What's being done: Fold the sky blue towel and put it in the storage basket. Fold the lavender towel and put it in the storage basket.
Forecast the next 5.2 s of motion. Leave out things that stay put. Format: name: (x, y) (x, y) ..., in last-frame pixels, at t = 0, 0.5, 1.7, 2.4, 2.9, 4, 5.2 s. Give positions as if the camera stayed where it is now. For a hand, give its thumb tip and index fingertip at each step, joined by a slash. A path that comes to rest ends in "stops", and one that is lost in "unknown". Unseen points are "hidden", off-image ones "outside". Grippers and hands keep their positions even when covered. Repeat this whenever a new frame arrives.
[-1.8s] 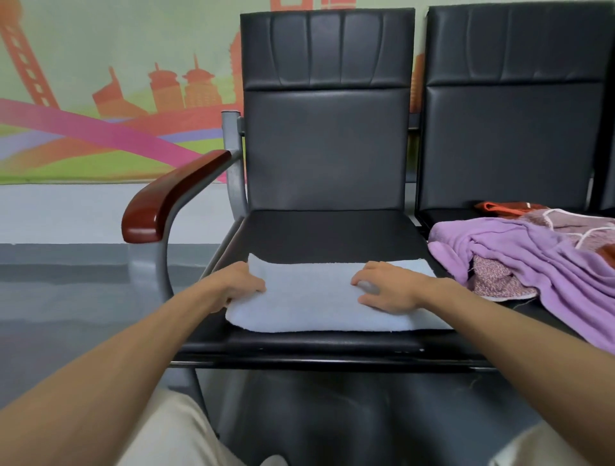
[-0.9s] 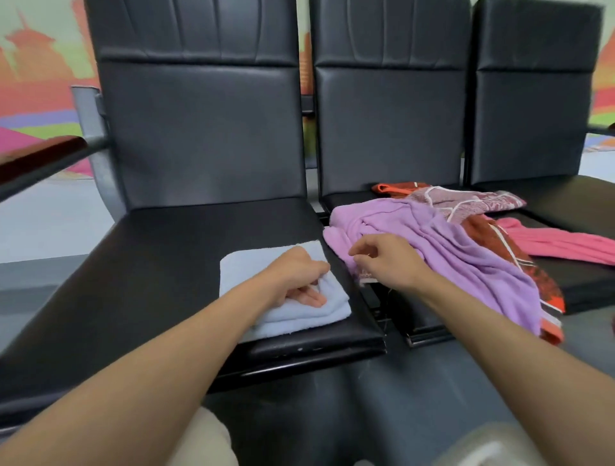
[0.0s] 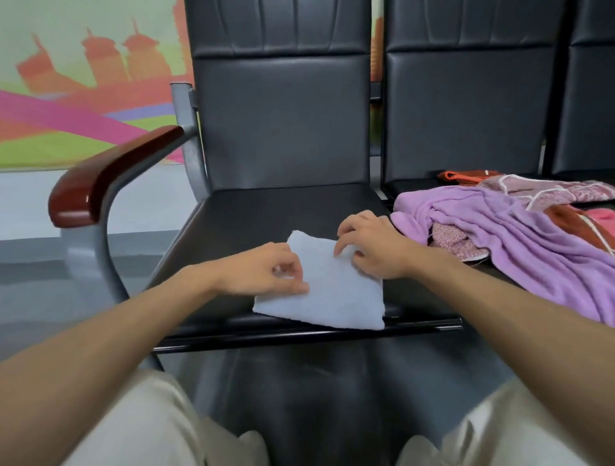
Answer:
sky blue towel: (327, 283) (319, 264) (351, 291) (158, 259) outside outside hidden
left hand: (306, 290)/(303, 283) (283, 264)/(295, 257) (331, 261)/(322, 249) (145, 210)/(140, 219) outside outside (451, 246)/(462, 245)
right hand: (353, 250)/(332, 252) (357, 298)/(339, 262) (391, 313)/(364, 286) (222, 274)/(221, 251) outside outside (506, 243)/(496, 245)

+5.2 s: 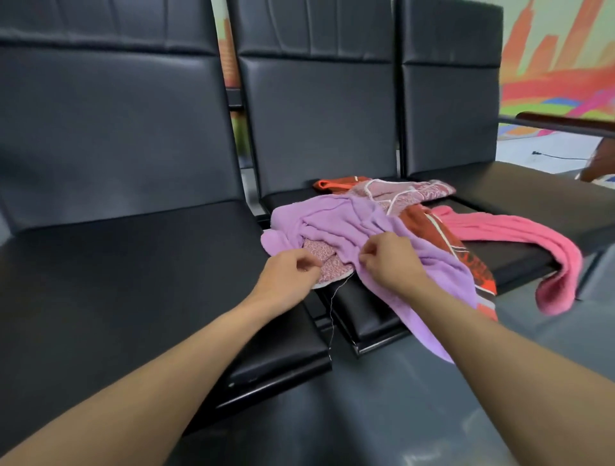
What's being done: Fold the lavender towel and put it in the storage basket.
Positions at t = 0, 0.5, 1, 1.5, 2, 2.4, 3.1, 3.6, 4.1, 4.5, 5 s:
lavender towel: (370, 229) (360, 275) (260, 301) (196, 367) (139, 390) (123, 420) (160, 374) (168, 390) (165, 391) (149, 421) (45, 430)
left hand: (315, 269)/(326, 266) (289, 247)/(299, 261) (174, 269)/(193, 250) (47, 354)/(54, 360) outside outside/(7, 325) outside outside outside outside outside
right hand: (368, 255)/(362, 258) (324, 233)/(318, 247) (287, 259)/(284, 272) (236, 291)/(243, 290) (228, 265)/(233, 266) (190, 318)/(197, 313) (268, 225)/(261, 203) (263, 230)/(253, 207) (259, 245)/(262, 210) (250, 243)/(251, 241) (210, 157)/(221, 180)

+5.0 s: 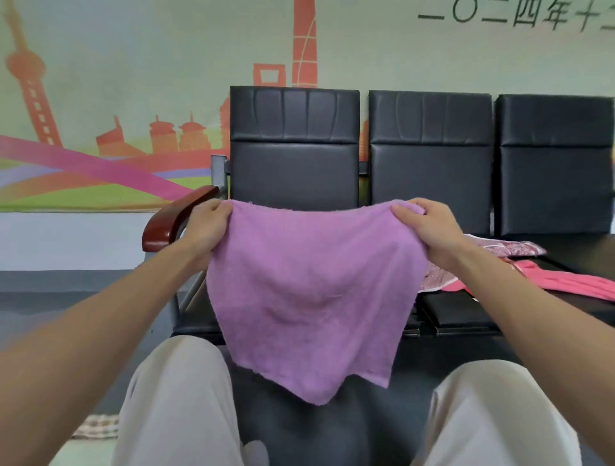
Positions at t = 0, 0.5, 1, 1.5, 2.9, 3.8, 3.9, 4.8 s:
lavender towel: (315, 293) (321, 311) (316, 324) (322, 319) (312, 310) (308, 280) (307, 281) (307, 287)
left hand: (230, 205)/(240, 213) (229, 235)/(228, 235) (227, 229)/(225, 234) (225, 252)/(229, 255) (243, 234)/(250, 238) (268, 312)/(265, 305) (261, 310)/(262, 304) (259, 339)/(256, 314)
right hand: (392, 207)/(394, 215) (405, 227)/(403, 229) (402, 230)/(408, 239) (399, 248)/(404, 247) (366, 245)/(361, 244) (358, 307)/(362, 302) (364, 315)/(361, 307) (368, 345)/(369, 322)

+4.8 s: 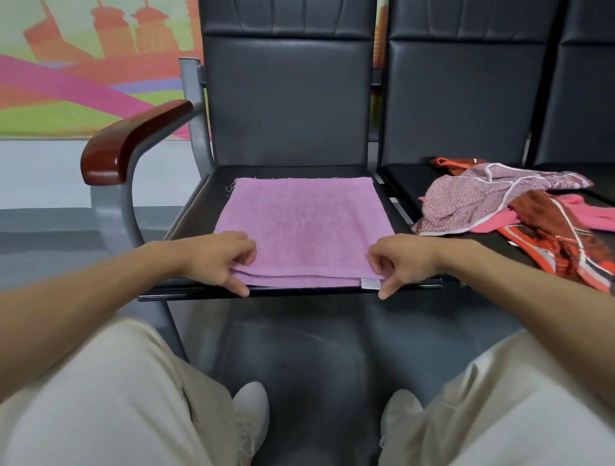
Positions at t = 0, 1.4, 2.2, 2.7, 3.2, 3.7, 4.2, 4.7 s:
lavender towel: (306, 231) (305, 218) (306, 237) (304, 240) (299, 238) (344, 233) (354, 242) (360, 232)
left hand: (246, 293)/(242, 264) (228, 217)/(222, 224) (223, 180)/(233, 186) (231, 211)/(224, 203) (241, 215)/(235, 219) (329, 174)/(329, 167) (385, 213)/(386, 206) (357, 256)/(360, 242)
right hand: (380, 299)/(381, 273) (394, 231)/(394, 230) (382, 188)/(377, 193) (375, 208)/(372, 200) (338, 225)/(334, 223) (421, 212)/(415, 215) (409, 206)/(404, 212) (376, 216)/(387, 220)

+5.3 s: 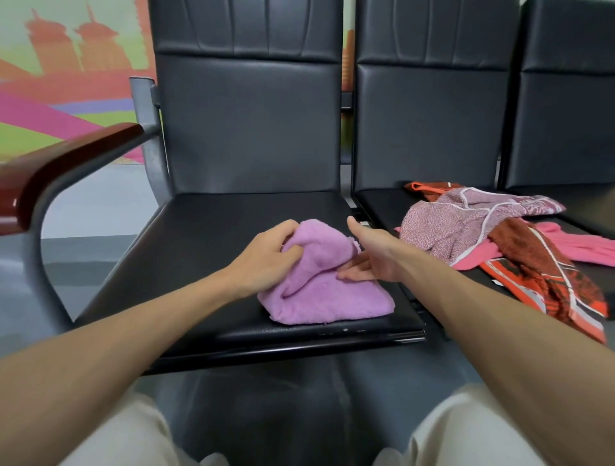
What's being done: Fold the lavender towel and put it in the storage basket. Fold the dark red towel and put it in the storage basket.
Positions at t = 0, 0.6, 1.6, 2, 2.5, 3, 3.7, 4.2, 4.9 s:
lavender towel: (325, 279) (348, 283) (304, 297) (294, 279) (294, 273) (299, 279) (7, 279) outside outside
left hand: (295, 246)/(305, 247) (336, 264)/(356, 270) (258, 297)/(273, 283) (259, 251)/(266, 246) (268, 239)/(252, 250) (273, 269)/(269, 258) (51, 201)/(46, 207) outside outside
right hand: (343, 221)/(344, 247) (376, 247)/(369, 237) (316, 340)/(323, 299) (339, 274)/(336, 263) (328, 255)/(337, 258) (332, 283)/(331, 273) (165, 271)/(187, 258) outside outside

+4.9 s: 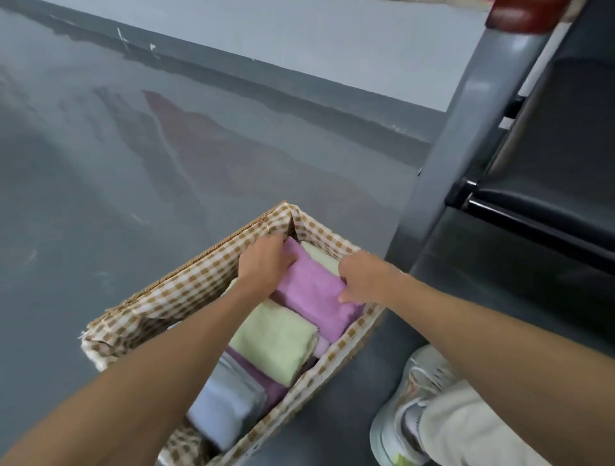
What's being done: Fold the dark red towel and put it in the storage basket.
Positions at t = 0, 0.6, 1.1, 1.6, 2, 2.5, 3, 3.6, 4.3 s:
lavender towel: (312, 290) outside stops
left hand: (289, 250)/(284, 242) outside outside outside outside outside outside outside outside
right hand: (342, 292)/(353, 284) outside outside unknown

